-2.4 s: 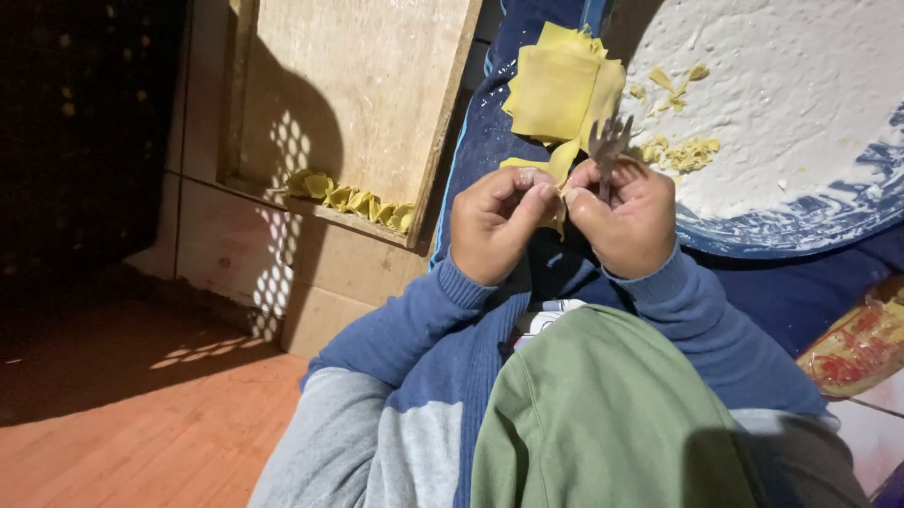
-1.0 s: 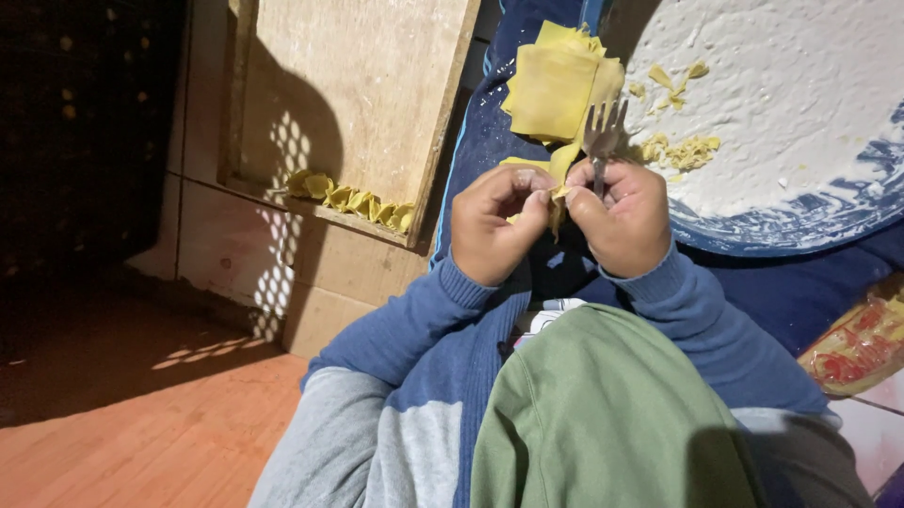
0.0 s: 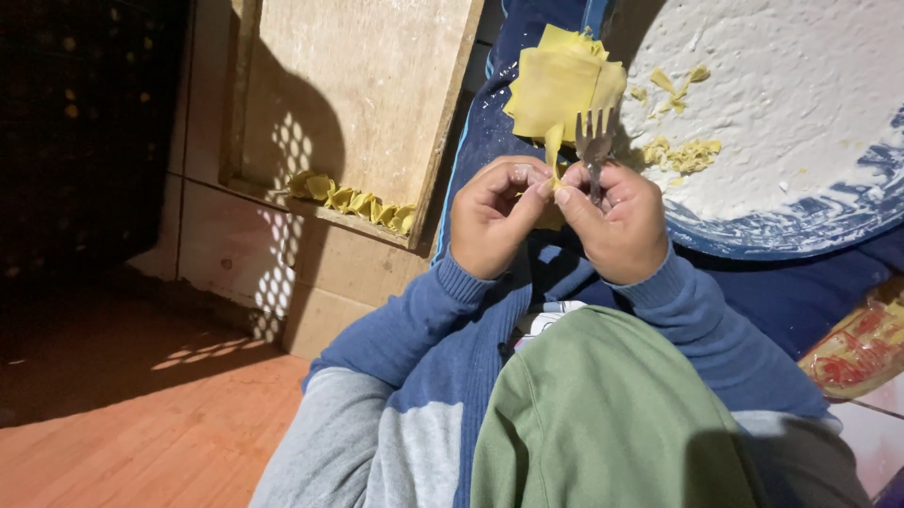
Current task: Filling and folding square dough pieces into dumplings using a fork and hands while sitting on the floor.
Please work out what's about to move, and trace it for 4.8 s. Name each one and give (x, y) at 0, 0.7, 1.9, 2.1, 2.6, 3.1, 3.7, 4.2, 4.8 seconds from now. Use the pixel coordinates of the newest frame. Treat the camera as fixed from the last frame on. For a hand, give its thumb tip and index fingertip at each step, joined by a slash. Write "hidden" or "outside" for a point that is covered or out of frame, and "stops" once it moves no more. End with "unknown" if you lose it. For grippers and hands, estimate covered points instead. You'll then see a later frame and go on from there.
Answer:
metal fork: (593, 164) (607, 155) (587, 173) (632, 153) (667, 136) (737, 211) (734, 202) (736, 199) (728, 209)
yellow dumpling wrapper: (555, 172) (554, 176) (544, 163) (552, 170) (567, 179) (570, 179) (577, 174) stops
left hand: (546, 182)/(542, 185) (542, 185)/(540, 192) (531, 167)/(532, 155) (521, 161)/(528, 147) (538, 166)/(563, 149) (543, 172)/(574, 153) (556, 161)/(592, 146) (552, 169)/(578, 154) (551, 169)/(579, 154)
right hand: (557, 185)/(560, 182) (571, 179)/(577, 176) (552, 187)/(558, 176) (590, 162)/(601, 138) (653, 168)/(641, 159) (767, 228)/(746, 203) (774, 211)/(737, 201) (778, 213)/(745, 202) (749, 212)/(735, 200)

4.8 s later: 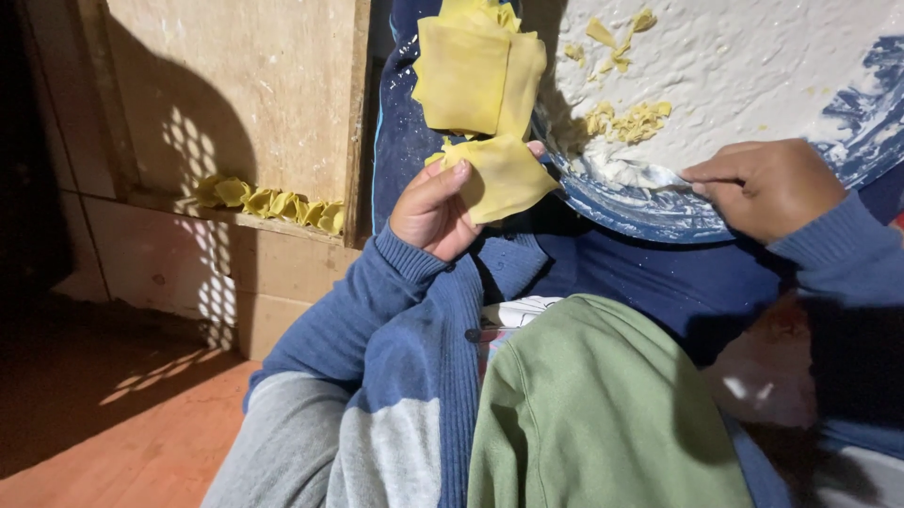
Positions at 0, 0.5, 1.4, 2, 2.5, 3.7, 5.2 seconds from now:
metal fork: (678, 179) (659, 196) (638, 224) (554, 264) (591, 254) (556, 266) (573, 228)
yellow dumpling wrapper: (500, 178) (521, 178) (496, 187) (517, 241) (512, 244) (509, 245) (536, 256)
left hand: (467, 171)/(500, 145) (485, 160)/(513, 163) (452, 153)/(493, 135) (512, 179)/(557, 187) (498, 165)/(572, 174) (526, 240)/(535, 211) (523, 269)/(525, 238)
right hand: (700, 183)/(686, 169) (673, 210)/(676, 194) (641, 225)/(641, 224) (522, 241)/(539, 239) (532, 242)/(545, 231) (509, 255)/(522, 249) (555, 226)/(554, 213)

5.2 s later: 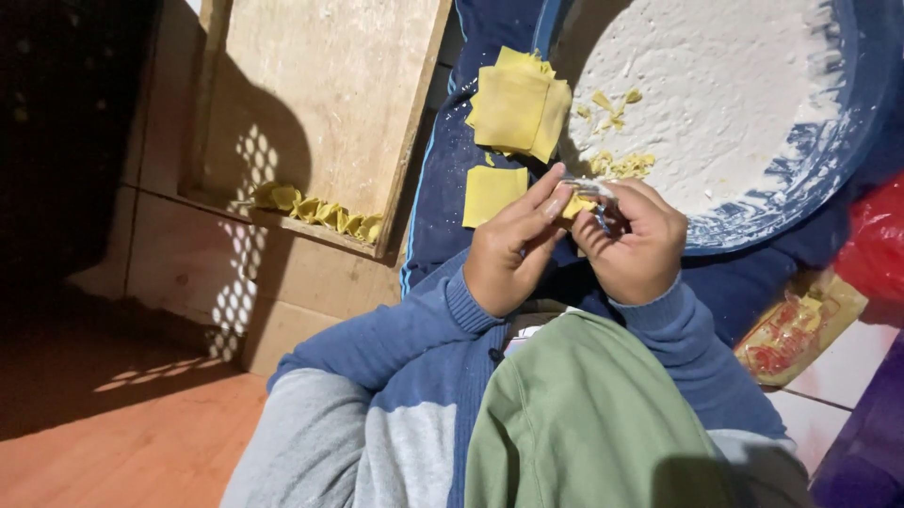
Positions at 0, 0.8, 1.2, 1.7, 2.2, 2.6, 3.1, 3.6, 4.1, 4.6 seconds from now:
metal fork: (599, 202) (643, 161) (663, 168) (660, 169) (656, 155) (649, 162) (672, 209) (670, 208) (645, 207) (644, 198)
yellow dumpling wrapper: (578, 205) (452, 185) (269, 175) (240, 179) (247, 179) (243, 188) stops
yellow dumpling wrapper: hidden hidden hidden hidden hidden (514, 109) (521, 103) (486, 98) (511, 152) (541, 153)
left hand: (563, 225)/(571, 189) (471, 195)/(446, 182) (279, 175)/(267, 177) (237, 176)/(227, 181) (255, 171)/(233, 181) (452, 138)/(455, 125) (526, 128)/(521, 129) (464, 97)/(463, 97) (493, 141)/(500, 136) (521, 141)/(534, 147)
right hand: (585, 201)/(585, 189) (612, 193)/(611, 174) (634, 175)/(628, 166) (632, 175)/(629, 167) (626, 180)/(622, 169) (637, 182)/(632, 165) (687, 216)/(675, 197) (692, 211)/(675, 203) (656, 207)/(651, 208) (659, 208)/(654, 195)

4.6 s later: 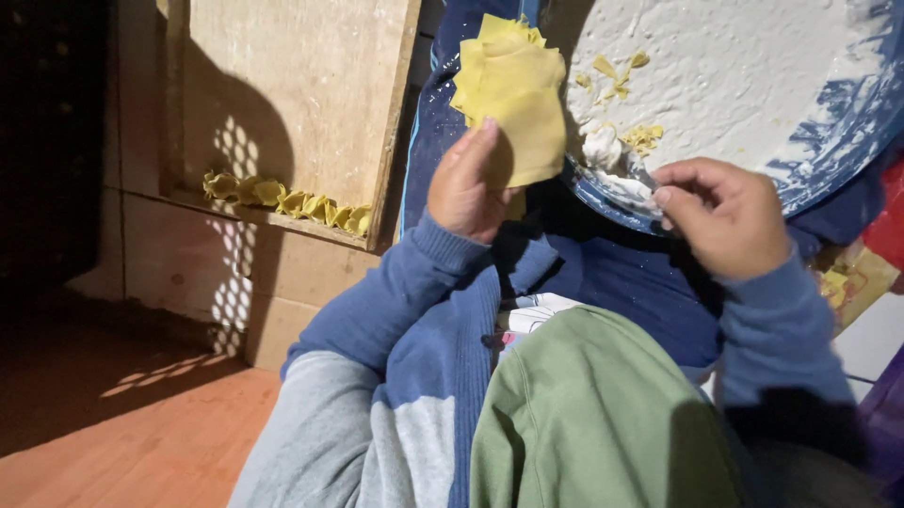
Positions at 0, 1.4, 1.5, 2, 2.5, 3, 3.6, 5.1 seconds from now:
metal fork: (643, 181) (646, 161) (673, 148) (579, 180) (608, 169) (600, 173) (690, 183) (650, 174)
yellow dumpling wrapper: (523, 138) (546, 172) (538, 163) (544, 136) (521, 130) (517, 134) (497, 137) (555, 195)
left hand: (499, 127)/(514, 132) (528, 142)/(555, 171) (511, 131)/(554, 158) (509, 116)/(538, 129) (472, 105)/(518, 100) (461, 109)/(509, 101) (444, 108)/(484, 89) (531, 131)/(571, 143)
right hand: (659, 192)/(654, 178) (686, 169)/(670, 156) (713, 155)/(696, 143) (606, 193)/(588, 181) (649, 182)/(625, 171) (634, 187)/(615, 175) (720, 194)/(720, 203) (673, 183)/(671, 167)

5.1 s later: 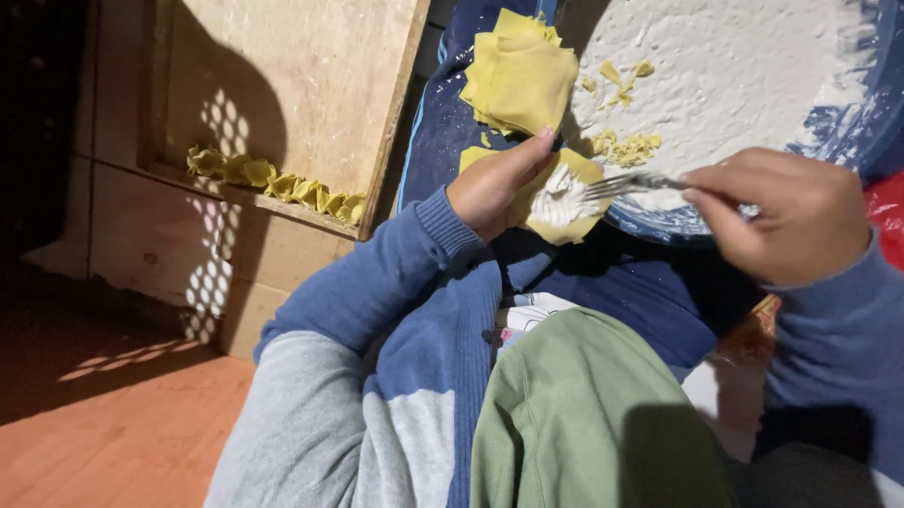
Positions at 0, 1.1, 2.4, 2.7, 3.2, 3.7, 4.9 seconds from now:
metal fork: (664, 182) (699, 165) (673, 199) (649, 204) (632, 220) (664, 175) (609, 195)
yellow dumpling wrapper: (565, 198) (570, 177) (595, 188) (594, 195) (586, 202) (587, 194) (578, 197)
left hand: (550, 131)/(584, 147) (537, 133)/(571, 144) (564, 166)/(604, 160) (585, 187)/(613, 168) (585, 200)/(587, 181) (570, 190)/(584, 170) (575, 207)/(587, 162)
right hand: (686, 192)/(685, 177) (698, 181)/(717, 160) (614, 195)/(635, 176) (594, 199)/(614, 184) (592, 194)/(598, 197) (633, 191)/(638, 181) (603, 195)/(596, 186)

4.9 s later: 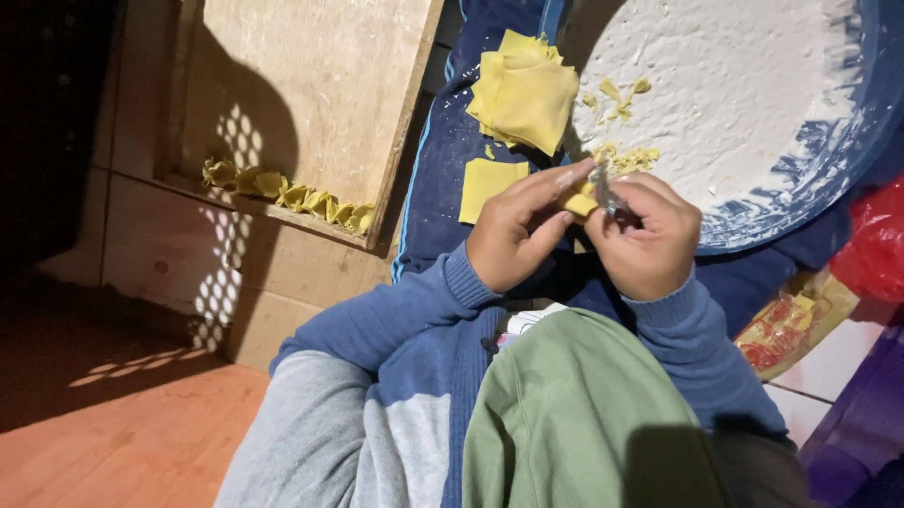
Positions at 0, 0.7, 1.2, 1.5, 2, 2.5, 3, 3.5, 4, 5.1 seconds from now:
metal fork: (609, 200) (622, 167) (632, 172) (634, 173) (637, 171) (631, 181) (675, 190) (683, 192) (689, 199) (658, 173)
yellow dumpling wrapper: (579, 200) (304, 163) (191, 163) (191, 157) (205, 156) (197, 161) stops
yellow dumpling wrapper: hidden hidden hidden hidden hidden (546, 97) (549, 93) (541, 97) (521, 140) (591, 157)
left hand: (577, 212)/(588, 168) (315, 164)/(304, 160) (205, 187)/(203, 182) (186, 160)/(176, 157) (204, 157)/(182, 156) (272, 112)/(278, 108) (563, 122)/(553, 117) (548, 87)/(549, 87) (510, 122)/(516, 121) (573, 131)/(599, 132)
right hand: (603, 200)/(597, 192) (614, 191)/(610, 175) (611, 187)/(609, 173) (612, 188)/(610, 174) (614, 186)/(612, 172) (613, 198)/(608, 182) (688, 204)/(683, 179) (707, 190)/(686, 186) (713, 204)/(705, 210) (665, 190)/(671, 181)

